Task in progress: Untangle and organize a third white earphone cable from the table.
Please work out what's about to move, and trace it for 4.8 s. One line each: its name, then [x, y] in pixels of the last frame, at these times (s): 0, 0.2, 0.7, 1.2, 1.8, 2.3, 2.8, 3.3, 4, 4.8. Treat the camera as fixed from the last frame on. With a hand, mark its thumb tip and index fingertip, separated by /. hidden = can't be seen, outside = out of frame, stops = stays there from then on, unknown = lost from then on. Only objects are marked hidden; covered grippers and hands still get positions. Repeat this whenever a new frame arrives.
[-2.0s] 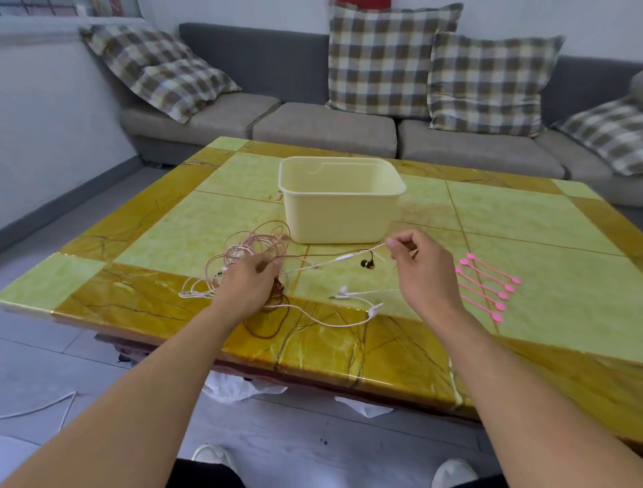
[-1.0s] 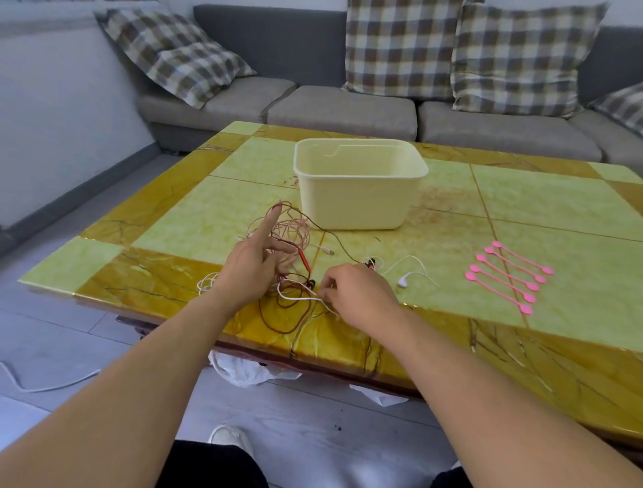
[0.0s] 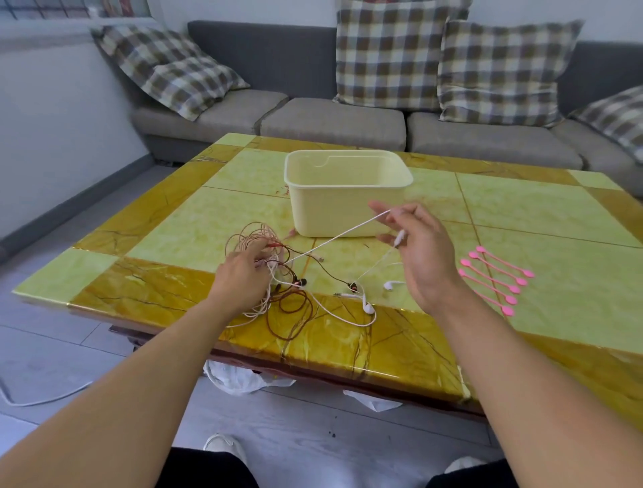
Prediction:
white earphone cable: [367, 223] [383, 246] [374, 282] [390, 279] [338, 303] [355, 301] [370, 318] [385, 332] [379, 312] [371, 316]
tangled bunch of red, pink and white earphones: [266, 270] [268, 272] [260, 273] [266, 272] [269, 275] [256, 270] stops
left hand: [261, 268]/[267, 238] [267, 254]/[261, 236] [259, 262]/[228, 220] [260, 264]/[244, 221] [291, 279]/[278, 250] [261, 266]/[241, 239] [253, 258]/[214, 219] [375, 321]/[350, 314] [326, 247]/[333, 253] [353, 303]/[363, 288]
right hand: [392, 213]/[390, 221] [425, 209]/[428, 216] [365, 277]/[369, 286] [408, 208]/[412, 219] [321, 277]/[327, 288] [399, 186]/[396, 198] [355, 293]/[366, 279] [389, 294]/[385, 287] [405, 246]/[426, 215] [388, 311]/[391, 306]

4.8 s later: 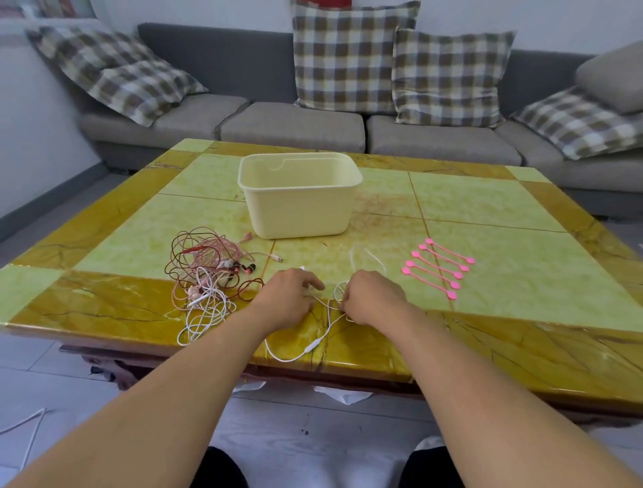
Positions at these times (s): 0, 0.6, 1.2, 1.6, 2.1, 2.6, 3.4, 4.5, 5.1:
white earphone cable: [330, 310] [347, 293] [347, 295] [344, 298] [349, 302] [324, 309] [359, 287] [362, 295] [358, 300]
left hand: [311, 299]/[320, 284] [331, 301]/[328, 280] [335, 276]/[338, 264] [330, 252]/[343, 263] [330, 234]/[334, 248] [302, 230]/[296, 214] [351, 262]/[346, 291] [332, 287]/[362, 264] [337, 234]/[353, 230]
right hand: [345, 304]/[348, 299] [369, 289]/[369, 279] [361, 268]/[359, 269] [336, 279]/[342, 284] [351, 244]/[347, 258] [330, 294]/[331, 304] [391, 244]/[384, 259] [361, 255]/[364, 267] [349, 276]/[342, 276]

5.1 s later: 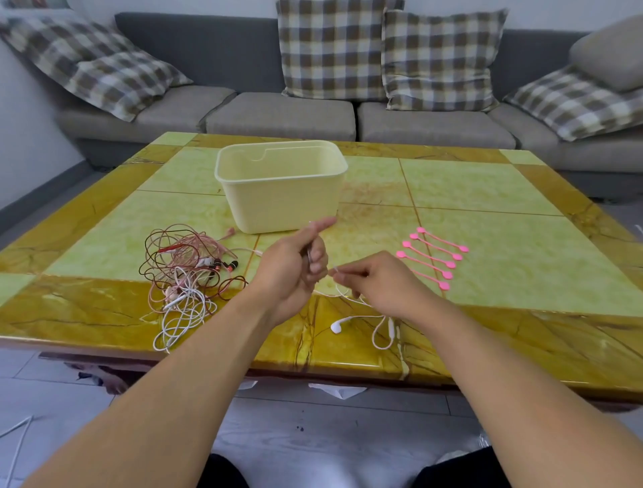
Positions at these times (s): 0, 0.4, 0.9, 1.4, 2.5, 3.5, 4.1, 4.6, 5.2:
white earphone cable: [344, 296] [313, 281] [343, 274] [322, 262] [335, 240] [336, 264] [305, 238] [303, 241] [325, 256]
left hand: [317, 227]/[336, 222] [300, 230]/[301, 213] [345, 243]/[339, 282] [321, 244]/[313, 220] [330, 226]/[355, 226] [331, 242]/[319, 269] [289, 213]/[306, 231] [289, 209]/[307, 238] [323, 224]/[313, 262]
right hand: [333, 271]/[327, 271] [322, 289]/[325, 299] [349, 250]/[353, 252] [331, 276]/[325, 288] [348, 239]/[341, 243] [352, 237]/[349, 243] [324, 257]/[306, 257] [317, 286]/[304, 267] [334, 245]/[329, 240]

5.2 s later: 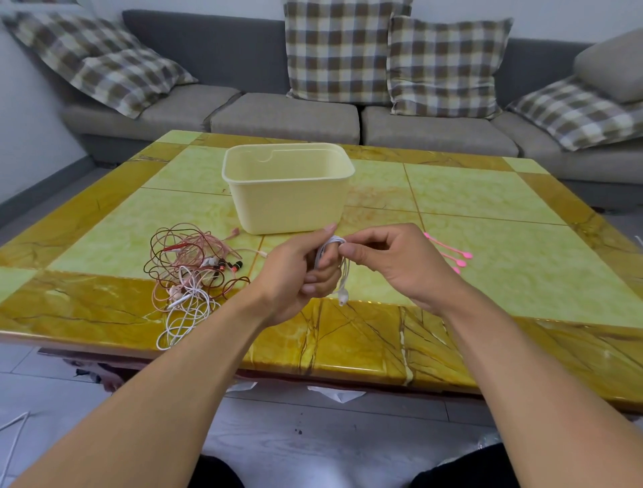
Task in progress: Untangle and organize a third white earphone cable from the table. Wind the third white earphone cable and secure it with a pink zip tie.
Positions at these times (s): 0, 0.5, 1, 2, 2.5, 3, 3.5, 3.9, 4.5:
white earphone cable: [334, 260] [334, 262] [343, 260] [399, 279] [381, 264] [374, 258] [378, 284] [359, 250] [354, 242]
pink cable tie: [426, 280] [426, 280] [426, 280] [426, 280] [426, 280] [409, 272] [390, 249] [390, 262] [387, 263]
left hand: [332, 228]/[321, 265] [328, 220]/[357, 246] [344, 228]/[338, 281] [391, 262]/[381, 294] [372, 248]/[372, 280] [364, 245]/[368, 276] [367, 268]/[363, 300] [346, 240]/[352, 272] [391, 247]/[377, 256]
right hand: [343, 249]/[338, 243] [343, 244]/[342, 238] [351, 255]/[350, 255] [405, 265]/[405, 268] [441, 269]/[438, 263] [421, 274]/[413, 278] [386, 245]/[386, 250] [390, 242]/[384, 246] [390, 248]/[383, 246]

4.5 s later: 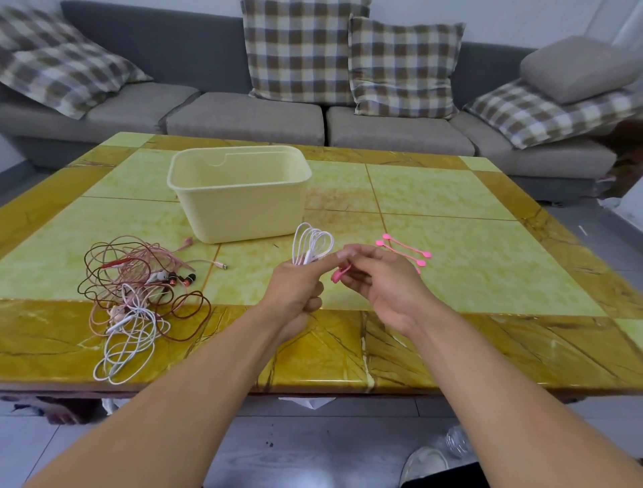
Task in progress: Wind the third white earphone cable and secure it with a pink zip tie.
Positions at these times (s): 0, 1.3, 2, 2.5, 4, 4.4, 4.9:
white earphone cable: [309, 250] [310, 257] [314, 278] [312, 298] [329, 283] [325, 296] [312, 283]
pink cable tie: [342, 271] [338, 265] [343, 266] [318, 288] [317, 277] [318, 277] [307, 265]
left hand: [348, 253]/[334, 262] [334, 268]/[322, 276] [331, 292]/[307, 295] [329, 318]/[328, 331] [325, 265]/[314, 307] [320, 276]/[318, 308] [307, 260]/[317, 270]
right hand: [347, 254]/[340, 252] [344, 259]/[336, 251] [358, 259]/[354, 265] [315, 283]/[308, 286] [339, 281]/[333, 278] [319, 277]/[326, 276] [313, 270]/[315, 262]

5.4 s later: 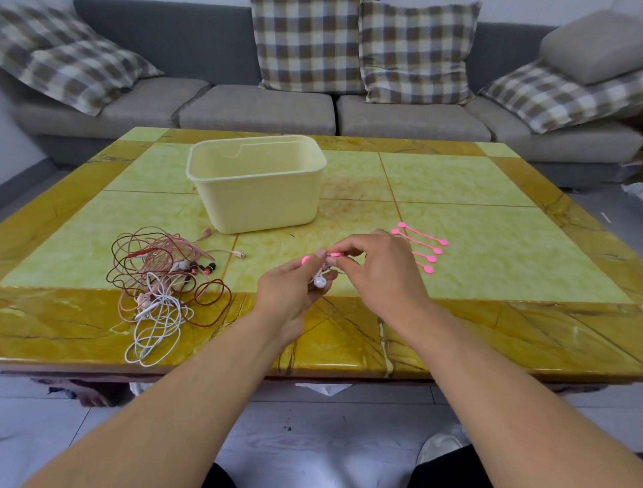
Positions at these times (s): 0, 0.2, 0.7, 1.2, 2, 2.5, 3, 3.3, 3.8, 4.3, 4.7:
white earphone cable: [321, 275] [311, 270] [313, 247] [321, 237] [323, 271] [323, 289] [331, 298] [330, 299] [328, 289] [333, 273] [336, 275]
pink cable tie: [321, 259] [314, 261] [313, 240] [318, 235] [327, 257] [331, 272] [334, 277] [333, 280] [338, 280] [332, 275] [337, 279]
left hand: [323, 254]/[325, 258] [313, 244]/[320, 254] [309, 234]/[319, 236] [310, 225]/[333, 228] [326, 263]/[336, 266] [327, 283]/[340, 282] [332, 289]/[338, 291] [329, 291]/[337, 295] [333, 304]/[337, 285] [315, 280]/[325, 271] [320, 273]/[319, 267]
right hand: [329, 256]/[326, 251] [315, 274]/[311, 268] [323, 251]/[322, 241] [330, 239]/[334, 229] [330, 269]/[322, 260] [332, 283]/[333, 275] [336, 282]/[335, 275] [334, 282]/[331, 272] [340, 272]/[339, 271] [325, 291]/[335, 261] [328, 297]/[318, 264]

